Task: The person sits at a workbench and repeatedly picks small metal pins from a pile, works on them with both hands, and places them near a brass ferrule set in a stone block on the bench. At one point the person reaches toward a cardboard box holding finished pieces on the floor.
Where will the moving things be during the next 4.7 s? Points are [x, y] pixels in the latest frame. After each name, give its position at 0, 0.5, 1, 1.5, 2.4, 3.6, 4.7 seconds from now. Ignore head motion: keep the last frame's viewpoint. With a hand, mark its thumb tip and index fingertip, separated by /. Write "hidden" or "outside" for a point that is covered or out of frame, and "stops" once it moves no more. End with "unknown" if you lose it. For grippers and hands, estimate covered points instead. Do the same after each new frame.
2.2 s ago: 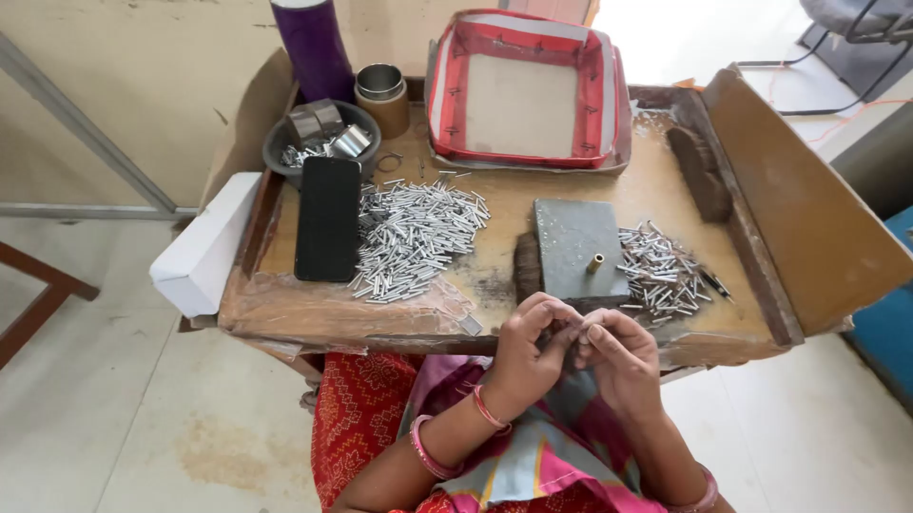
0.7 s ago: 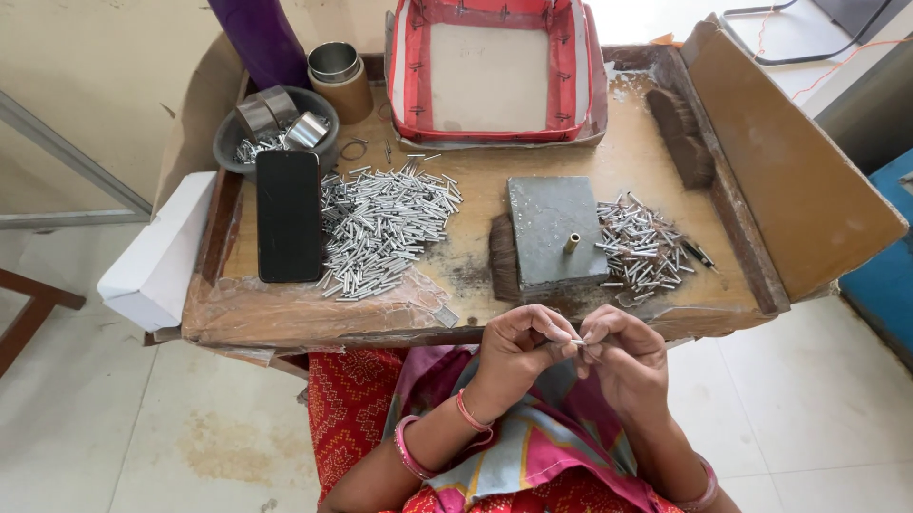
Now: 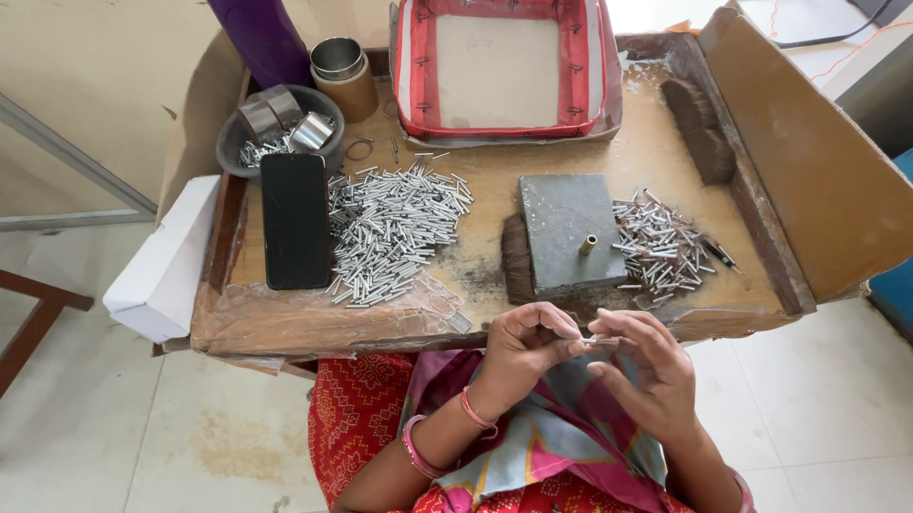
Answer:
small silver metal tube: [599, 342] [592, 346] [581, 349] [588, 349] [595, 346] [597, 350] [607, 359]
left hand: [581, 349]/[573, 339] [577, 345]/[571, 345] [572, 340]/[570, 349] [584, 345]/[574, 349] [593, 345]/[580, 344] [602, 349]/[587, 343] [608, 359]/[595, 350]
right hand: [594, 362]/[606, 313] [591, 353]/[594, 324] [579, 355]/[584, 327] [582, 356]/[583, 339] [602, 349]/[604, 337] [593, 362]/[596, 338] [595, 371]/[600, 350]

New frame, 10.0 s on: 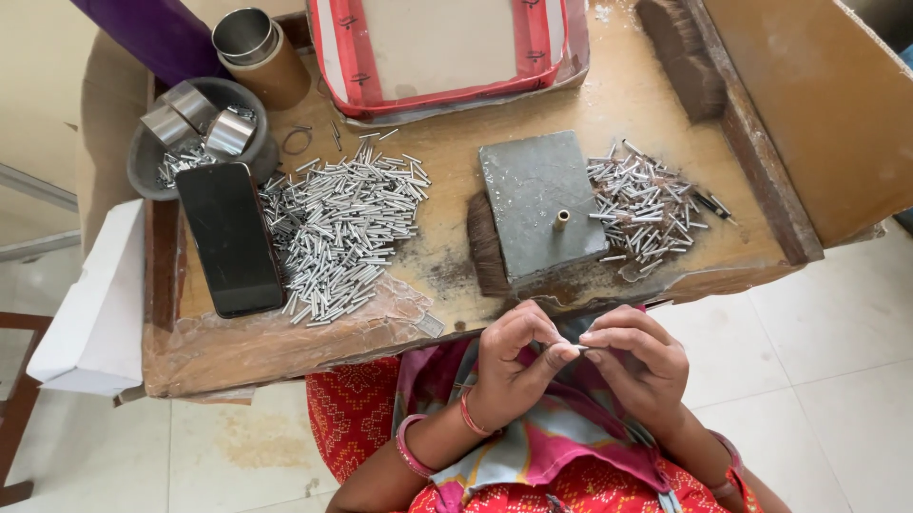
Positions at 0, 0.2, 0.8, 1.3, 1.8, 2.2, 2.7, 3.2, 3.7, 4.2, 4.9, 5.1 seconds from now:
left hand: [576, 349]/[556, 346] [577, 347]/[559, 347] [579, 345]/[557, 344] [583, 352]/[562, 343] [596, 352]/[572, 345] [597, 346]/[576, 342] [597, 346]/[575, 341] [595, 348]/[576, 341] [592, 350]/[574, 346] [583, 350]/[560, 348] stops

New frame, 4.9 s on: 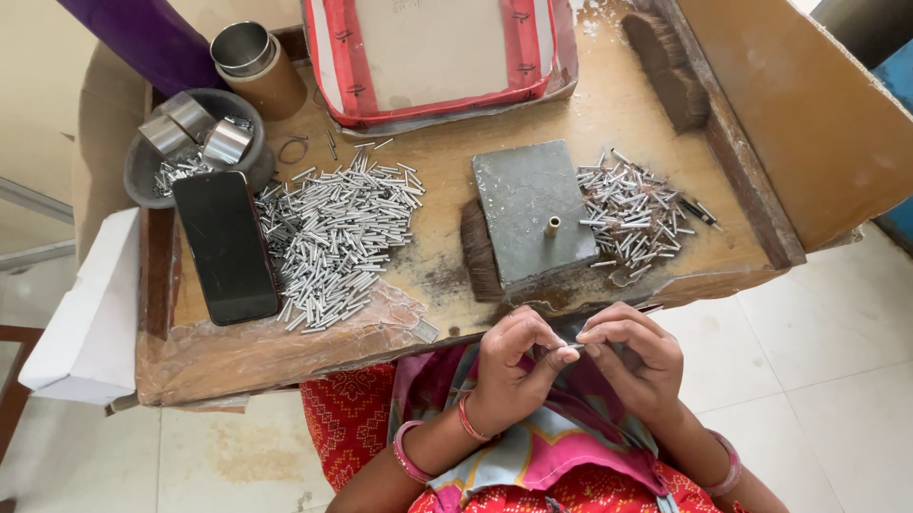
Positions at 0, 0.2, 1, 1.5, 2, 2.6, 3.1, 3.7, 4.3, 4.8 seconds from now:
small silver metal tube: [575, 346] [575, 346] [576, 349] [568, 343] [632, 222] hidden hidden hidden hidden hidden
left hand: [579, 351]/[555, 350] [579, 351]/[555, 349] [586, 357]/[563, 352] [575, 347]/[557, 347] [523, 319]/[501, 270] [460, 294]/[474, 236] [472, 299]/[477, 276] [486, 297]/[483, 286] [479, 308]/[461, 248] [539, 362]/[552, 330]
right hand: [587, 344]/[587, 337] [589, 344]/[587, 340] [593, 345]/[583, 341] [582, 338]/[584, 330] [629, 229]/[633, 227] [500, 299]/[489, 280] [499, 295]/[493, 278] [532, 281]/[536, 272] [533, 348]/[528, 334] [557, 348]/[547, 336]

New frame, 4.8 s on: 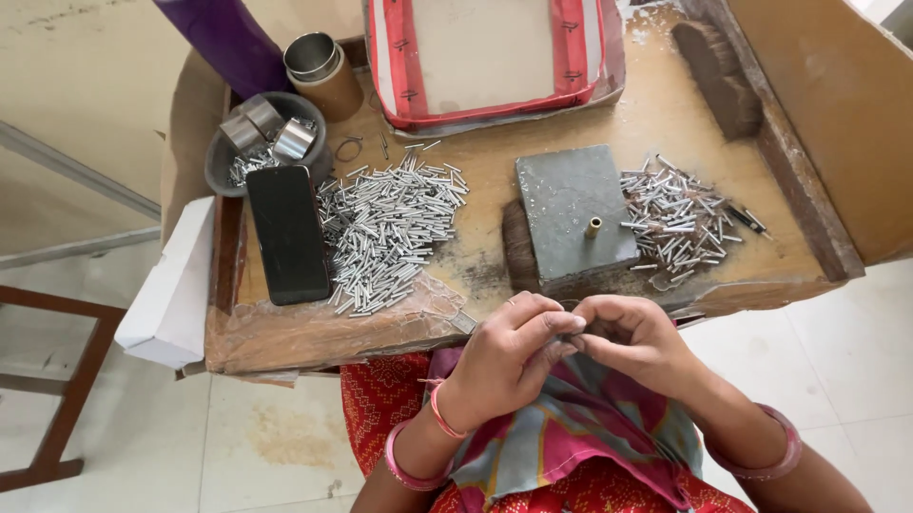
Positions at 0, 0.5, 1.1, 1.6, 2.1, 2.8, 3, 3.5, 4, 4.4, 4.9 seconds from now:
small silver metal tube: hidden hidden hidden hidden hidden [574, 307] [582, 328] [584, 331] [587, 333] [587, 327] [599, 331]
left hand: [564, 351]/[577, 319] [561, 330]/[560, 333] [448, 190]/[453, 189] [461, 263]/[465, 251] [459, 252]/[467, 240] [567, 313]/[566, 307] [568, 328]/[575, 315] [559, 339]/[570, 331] [581, 341]/[562, 337] [584, 334]/[566, 332] [586, 340]/[573, 332]
right hand: [583, 344]/[574, 332] [584, 345]/[582, 326] [585, 319]/[588, 308] [583, 318]/[590, 310] [585, 320]/[592, 312] [593, 309]/[584, 309] [600, 316]/[587, 317] [599, 341]/[579, 326] [613, 337]/[609, 333] [605, 332]/[602, 322] [615, 344]/[615, 313]

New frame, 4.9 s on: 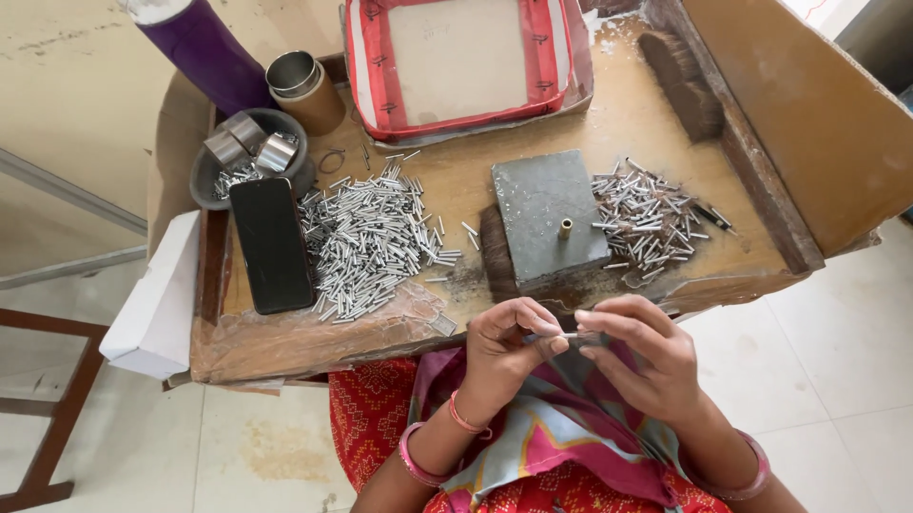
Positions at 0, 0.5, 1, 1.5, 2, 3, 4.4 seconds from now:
small silver metal tube: [575, 335] [580, 342] [577, 343] [585, 351] [579, 346] [607, 242] hidden
left hand: [564, 344]/[550, 337] [575, 343]/[561, 344] [579, 346]/[564, 341] [585, 348]/[564, 347] [582, 351]/[561, 348] [501, 299]/[484, 251] [497, 314]/[489, 285]
right hand: [591, 347]/[589, 316] [593, 344]/[592, 331] [591, 345]/[595, 340] [590, 347]/[596, 343] [589, 347]/[594, 341] [613, 249]/[614, 241] [534, 324]/[531, 316]

